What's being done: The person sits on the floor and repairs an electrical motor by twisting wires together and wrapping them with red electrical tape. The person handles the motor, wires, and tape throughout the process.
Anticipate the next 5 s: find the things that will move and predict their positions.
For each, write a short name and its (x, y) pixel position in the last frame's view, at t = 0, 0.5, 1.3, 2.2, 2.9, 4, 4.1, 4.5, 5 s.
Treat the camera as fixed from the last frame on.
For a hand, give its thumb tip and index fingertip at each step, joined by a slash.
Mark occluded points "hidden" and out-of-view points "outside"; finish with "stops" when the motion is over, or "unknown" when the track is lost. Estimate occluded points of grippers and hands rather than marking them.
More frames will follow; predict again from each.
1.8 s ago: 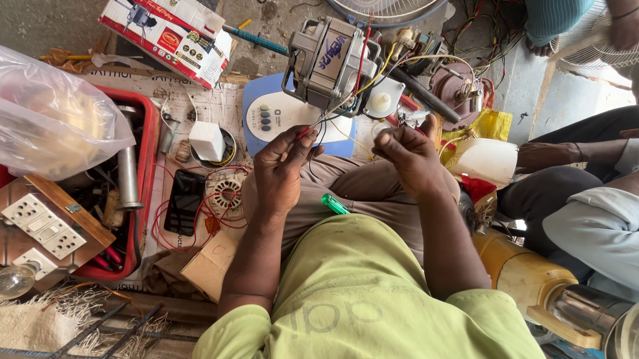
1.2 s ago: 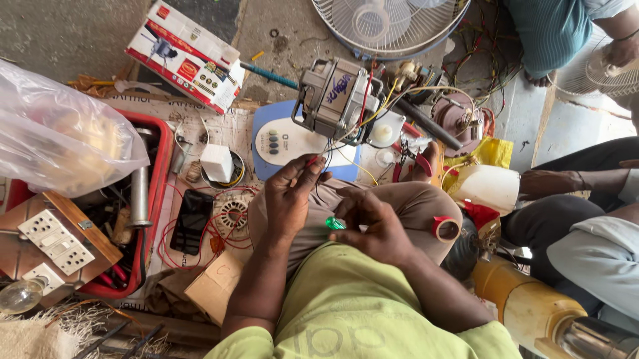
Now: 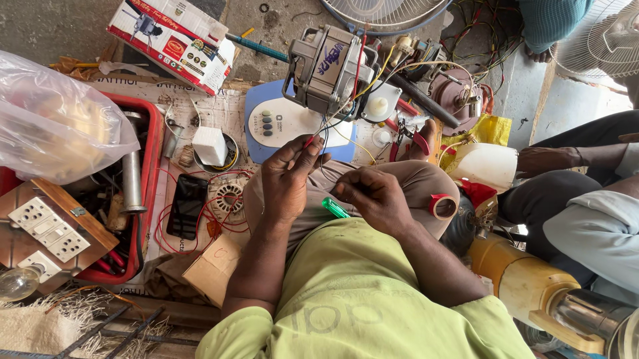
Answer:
bunch of motor wires with red-taped ends: (321, 132) (325, 137) stops
left hand: (313, 149)/(316, 138) (322, 162)/(318, 139) (326, 170)/(327, 151) (324, 168)/(324, 151) (323, 169)/(322, 151) (319, 167)/(320, 150) stops
right hand: (341, 191)/(339, 189) (346, 188)/(342, 189) (346, 189)/(344, 189) (348, 189)/(346, 188) (349, 190)/(347, 189) (349, 190)/(347, 190) (349, 190)/(347, 190) (347, 190)/(345, 191) (406, 151)/(407, 145)

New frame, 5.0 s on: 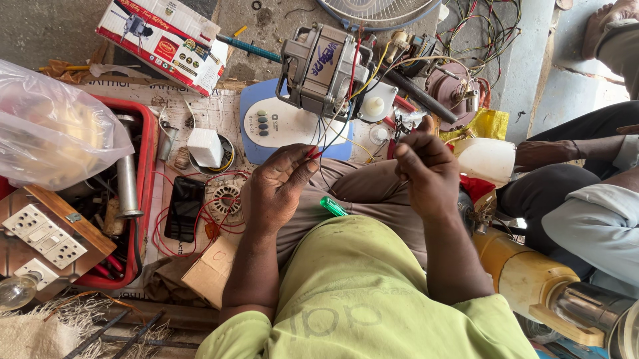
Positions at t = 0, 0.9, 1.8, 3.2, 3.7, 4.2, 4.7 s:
grey plastic gearbox housing: hidden hidden hidden hidden hidden (412, 100) (444, 101)
bunch of motor wires with red-taped ends: (321, 140) (320, 136) (267, 154) hidden hidden (316, 145) (327, 156)
left hand: (313, 165)/(313, 149) (312, 164)/(311, 147) (284, 158)/(285, 146) (321, 144)/(321, 139) (319, 166)/(321, 155) (307, 162)/(307, 150) (317, 185)/(307, 160)
right hand: (404, 147)/(404, 141) (479, 126)/(476, 114) (401, 110)/(407, 99) (385, 80)/(387, 83) (395, 75)/(394, 78) (436, 66)/(435, 63) (506, 95)/(490, 95)

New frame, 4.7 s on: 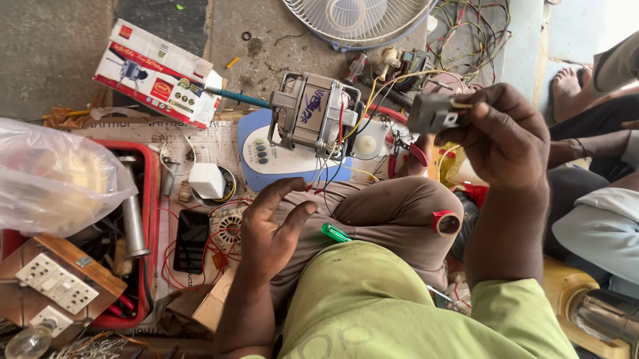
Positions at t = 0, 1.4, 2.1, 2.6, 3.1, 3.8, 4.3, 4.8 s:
grey plastic gearbox housing: (432, 113) (379, 123) (373, 125) (378, 119) (389, 116) stops
black motor wire: (324, 194) (324, 194) (336, 194) stops
left hand: (315, 205)/(304, 182) (323, 211)/(313, 194) (341, 227)/(340, 204) (339, 224)/(343, 210) (306, 214)/(305, 207) (287, 210)/(286, 204) stops
right hand: (488, 108)/(473, 109) (390, 127)/(375, 101) (389, 127)/(374, 99) (392, 129)/(381, 89) (467, 107)/(483, 65) (455, 170)/(455, 165) (426, 184)/(436, 175) (423, 186)/(433, 177)

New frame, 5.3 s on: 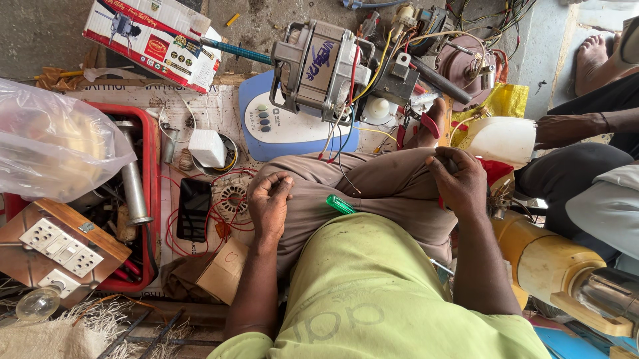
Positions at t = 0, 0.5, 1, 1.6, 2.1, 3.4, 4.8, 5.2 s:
yellow wire: (379, 131) (379, 131) (379, 131) (379, 131) (379, 131) (379, 131) (387, 136) (405, 160)
red motor wire: (353, 75) (353, 75) (353, 75) (353, 75) (353, 75) (353, 75) (353, 75) (398, 132)
left hand: (289, 179)/(287, 174) (288, 178)/(286, 173) (286, 176)/(285, 173) (285, 175)/(283, 172) (285, 174)/(284, 171) (259, 176)/(250, 163) (324, 111)/(311, 68) (385, 137)/(394, 119)
right hand: (429, 160)/(440, 150) (429, 159)/(440, 150) (429, 160)/(439, 150) (428, 159)/(438, 149) (429, 159)/(438, 149) (463, 132)/(466, 117) (386, 150)/(392, 139) (417, 167)/(418, 152)

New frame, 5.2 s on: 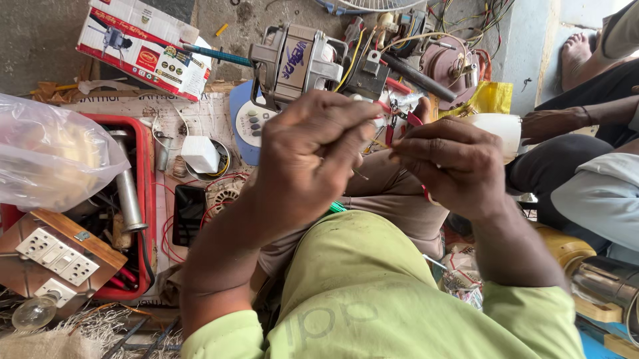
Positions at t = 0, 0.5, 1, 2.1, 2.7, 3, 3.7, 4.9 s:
yellow wire: (384, 150) (383, 129) (381, 128) (386, 126) (382, 123) (383, 126) (385, 125) (395, 133)
red motor wire: (377, 124) (377, 124) (378, 125) (383, 126) (377, 124) (378, 127) (378, 126) (330, 109)
left hand: (365, 129)/(372, 111) (369, 134)/(379, 120) (372, 133)/(382, 117) (380, 134)/(387, 118) (373, 132)/(380, 118) (373, 133)/(379, 114) (374, 138)/(381, 119) (386, 148)/(393, 135)
right hand: (403, 159)/(401, 144) (402, 134)/(391, 127) (398, 130)/(394, 122) (387, 138)/(385, 129) (385, 132)/(387, 117) (392, 127)/(389, 124) (394, 160)/(397, 119) (395, 145)/(394, 139)

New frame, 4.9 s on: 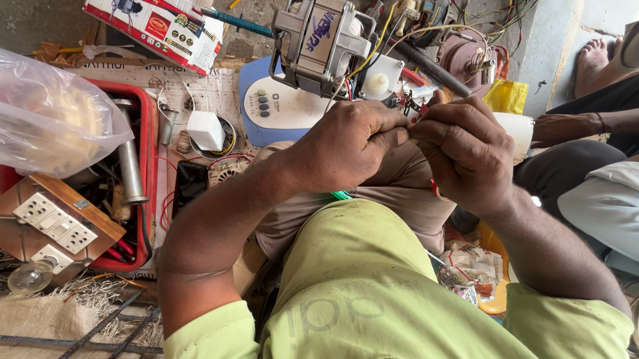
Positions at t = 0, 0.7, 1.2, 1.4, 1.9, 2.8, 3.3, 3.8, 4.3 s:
bunch of motor wires with red-taped ends: (332, 100) (332, 100) (332, 100) (332, 100) (332, 100) (332, 100) (332, 100) (330, 119) (333, 119)
black motor wire: hidden hidden hidden hidden hidden (350, 149) (356, 146) (337, 153) (337, 153)
yellow wire: (409, 125) (419, 129) (407, 132) (405, 134) (403, 130) (384, 122) stops
red motor wire: (349, 92) (359, 102) (351, 97) (350, 97) (349, 97) (376, 116) stops
left hand: (405, 136)/(414, 124) (399, 138)/(407, 129) (385, 139)/(408, 119) (383, 139)/(406, 123) (390, 139)/(405, 120) outside/(466, 350) (285, 153)/(271, 133) (328, 142)/(327, 127) (326, 144)/(325, 129)
right hand: (415, 134)/(415, 128) (427, 128)/(419, 132) (427, 126)/(418, 140) (454, 115)/(437, 123) (419, 121)/(417, 125) (381, 168)/(379, 180) (375, 171)/(377, 182) (386, 165)/(382, 176) (407, 160)/(427, 128)

